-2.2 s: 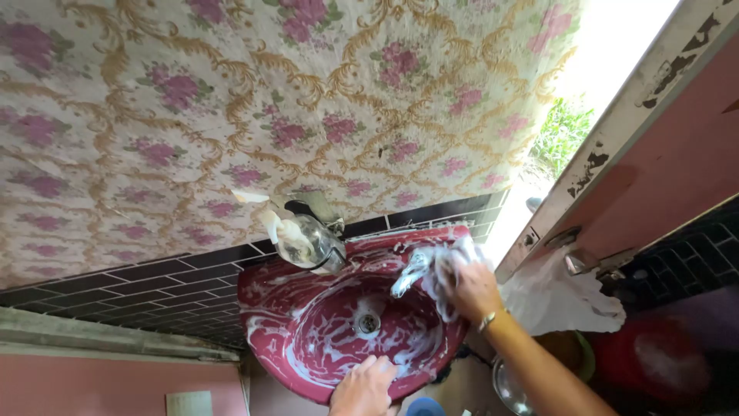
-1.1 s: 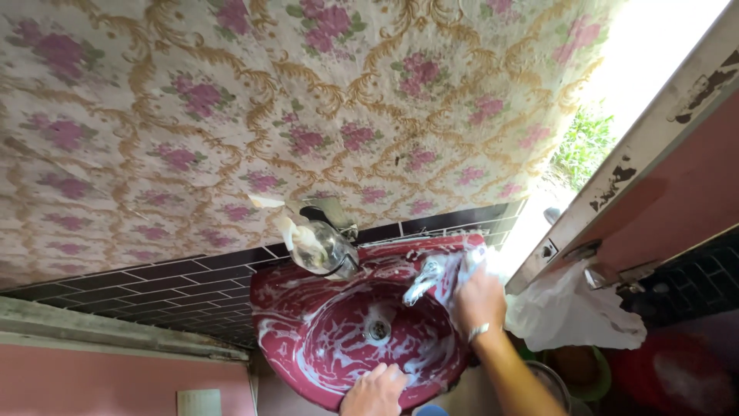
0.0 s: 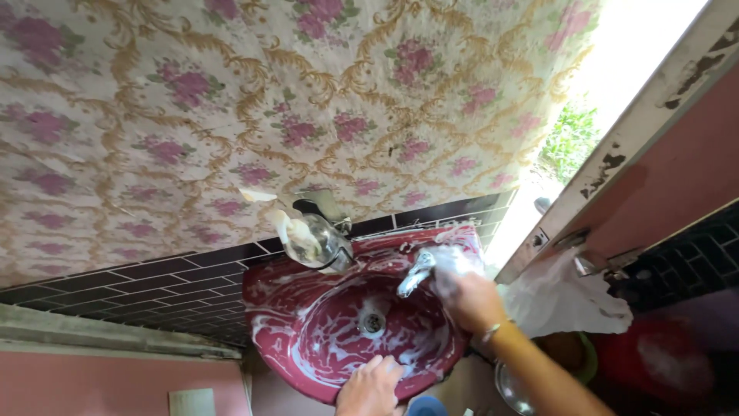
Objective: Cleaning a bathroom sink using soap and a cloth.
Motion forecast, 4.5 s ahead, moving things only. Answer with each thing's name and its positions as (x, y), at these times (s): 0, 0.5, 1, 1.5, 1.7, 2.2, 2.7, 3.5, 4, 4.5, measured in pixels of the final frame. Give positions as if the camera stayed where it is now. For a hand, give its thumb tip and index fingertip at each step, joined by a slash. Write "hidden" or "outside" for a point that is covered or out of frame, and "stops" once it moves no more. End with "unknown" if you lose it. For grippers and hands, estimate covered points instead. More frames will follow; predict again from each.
soapy pale cleaning cloth: (454, 266) (456, 272) (453, 282) (458, 262) (446, 311) (420, 369) (413, 359) (409, 354) (422, 315) (361, 311)
left hand: (394, 396)/(402, 373) (398, 406)/(399, 379) (397, 408)/(400, 374) (398, 407)/(402, 374) (392, 388)/(396, 377) (402, 390)/(400, 375) (409, 398)/(388, 380) (394, 373)/(399, 372) (424, 355)/(430, 311) (368, 353)/(365, 320)
right hand: (439, 287)/(438, 271) (449, 294)/(444, 280) (454, 307)/(447, 298) (447, 288)/(446, 284) (433, 337)/(426, 319) (406, 382)/(410, 365) (397, 371)/(405, 367) (421, 355)/(422, 333) (445, 328)/(478, 290) (449, 326)/(465, 307)

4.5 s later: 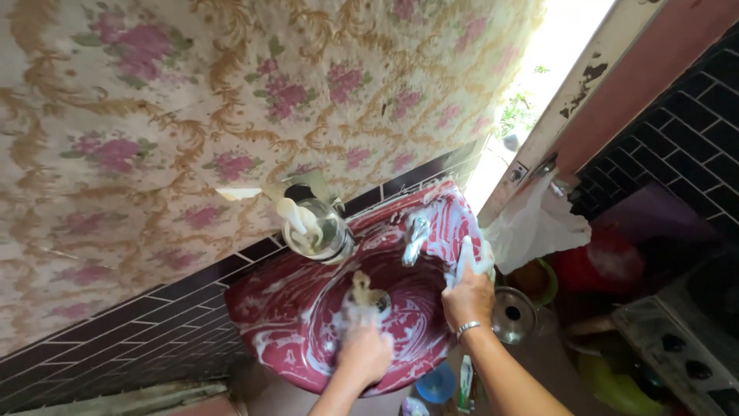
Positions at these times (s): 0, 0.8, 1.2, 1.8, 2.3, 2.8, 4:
soapy pale cleaning cloth: (364, 298) (377, 325) (370, 334) (341, 290) (355, 313) (345, 305) (372, 260)
left hand: (385, 336)/(370, 306) (386, 335)/(378, 319) (374, 341)/(375, 340) (339, 302)/(334, 291) (364, 346)/(364, 323) (359, 401)/(332, 385) (348, 413)/(344, 374)
right hand: (455, 285)/(463, 262) (447, 280)/(464, 241) (445, 278)/(464, 237) (446, 278)/(462, 236) (444, 282)/(461, 255) (318, 315)/(333, 306) (356, 261)/(369, 253)

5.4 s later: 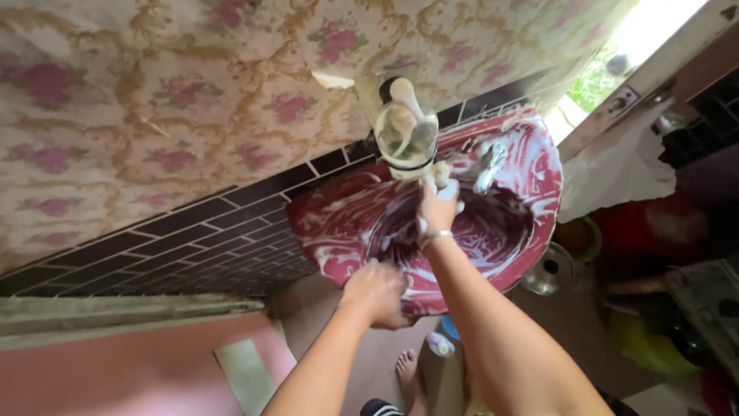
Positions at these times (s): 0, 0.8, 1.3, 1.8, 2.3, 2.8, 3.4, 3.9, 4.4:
soapy pale cleaning cloth: (440, 183) (393, 207) (391, 248) (471, 253) (473, 245) (472, 250) (438, 270) (497, 218) (404, 184)
left hand: (408, 326)/(391, 296) (402, 284)/(396, 276) (376, 264)/(328, 283) (373, 276)/(336, 286) (370, 273)/(330, 286) (371, 268)/(329, 283) (370, 255)/(328, 273) (373, 252)/(324, 270) (362, 250)/(319, 265)
right hand: (426, 175)/(432, 176) (381, 205)/(383, 202) (383, 260)/(377, 248) (457, 270)/(468, 267) (457, 264)/(468, 258) (455, 267)/(472, 265) (436, 290)/(438, 287) (495, 235)/(488, 221) (394, 181)/(393, 178)

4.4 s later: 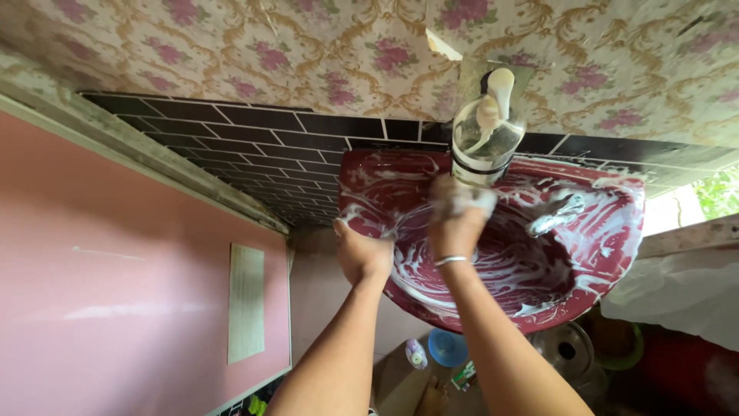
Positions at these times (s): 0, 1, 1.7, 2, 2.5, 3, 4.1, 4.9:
soapy pale cleaning cloth: (461, 198) (451, 215) (418, 225) (403, 236) (393, 291) (476, 311) (547, 300) (541, 295)
left hand: (388, 233)/(344, 223) (396, 233)/(346, 220) (379, 217)/(336, 217) (359, 214)/(331, 210) (373, 249)/(373, 213) (450, 339)/(436, 318) (441, 335)/(453, 305) (545, 300)/(550, 287)
right hand: (452, 190)/(453, 187) (447, 214)/(463, 208) (418, 220)/(428, 218) (394, 237)/(396, 235) (378, 293)/(388, 288) (457, 318)/(465, 321) (508, 304)/(519, 315) (602, 255)/(615, 232)

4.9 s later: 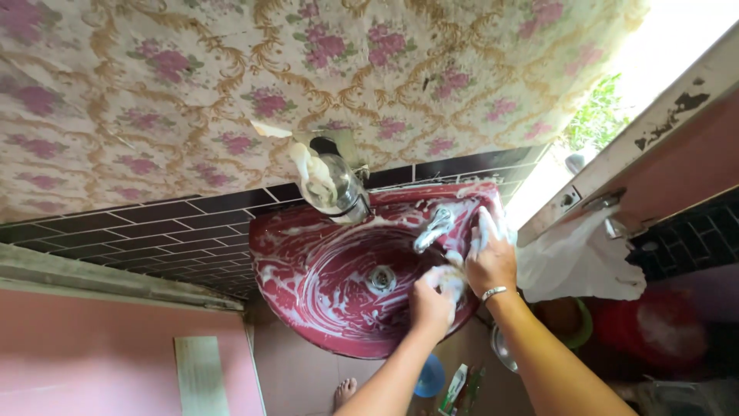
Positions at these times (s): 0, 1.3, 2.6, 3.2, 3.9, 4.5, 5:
soapy pale cleaning cloth: (448, 281) (453, 252) (412, 230) (377, 216) (408, 214) (347, 230) (325, 239)
left hand: (451, 285)/(453, 272) (448, 264)/(444, 261) (421, 235)/(412, 231) (385, 208)/(381, 215) (409, 218)/(402, 220) (320, 231)/(320, 227) (302, 249)/(309, 246)
right hand: (473, 232)/(478, 209) (455, 215)/(492, 219) (456, 212)/(494, 216) (453, 211)/(495, 213) (456, 213)/(495, 217) (456, 214)/(495, 217) (458, 210)/(499, 209)

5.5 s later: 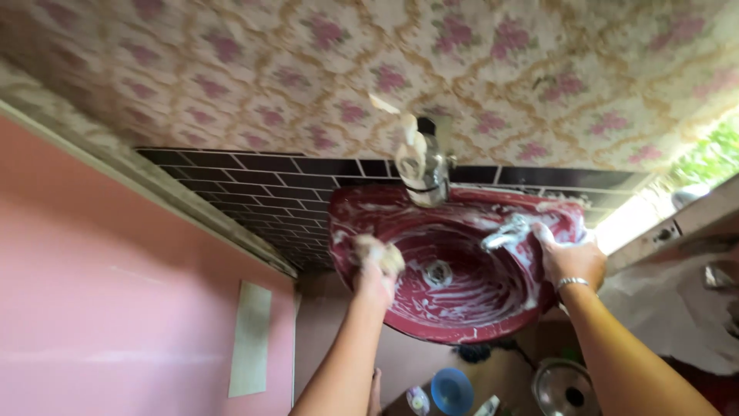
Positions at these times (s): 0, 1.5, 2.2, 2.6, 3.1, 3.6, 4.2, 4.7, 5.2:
soapy pale cleaning cloth: (379, 253) (404, 308) (381, 299) (466, 329) (453, 330) (540, 299) (554, 265) (563, 242) (558, 238)
left hand: (379, 249)/(378, 248) (355, 228)/(330, 202) (358, 289)/(367, 278) (388, 339)/(386, 324) (410, 335)/(415, 331) (426, 340)/(436, 328) (441, 340)/(448, 328) (443, 343)/(454, 329) (444, 346)/(456, 326)
right hand: (535, 225)/(574, 242) (385, 301)/(395, 312) (368, 301)/(380, 308) (440, 326)/(445, 323) (418, 321)/(438, 306) (519, 302)/(525, 284) (535, 260)/(539, 260) (551, 244)/(549, 242) (541, 247)/(538, 243)

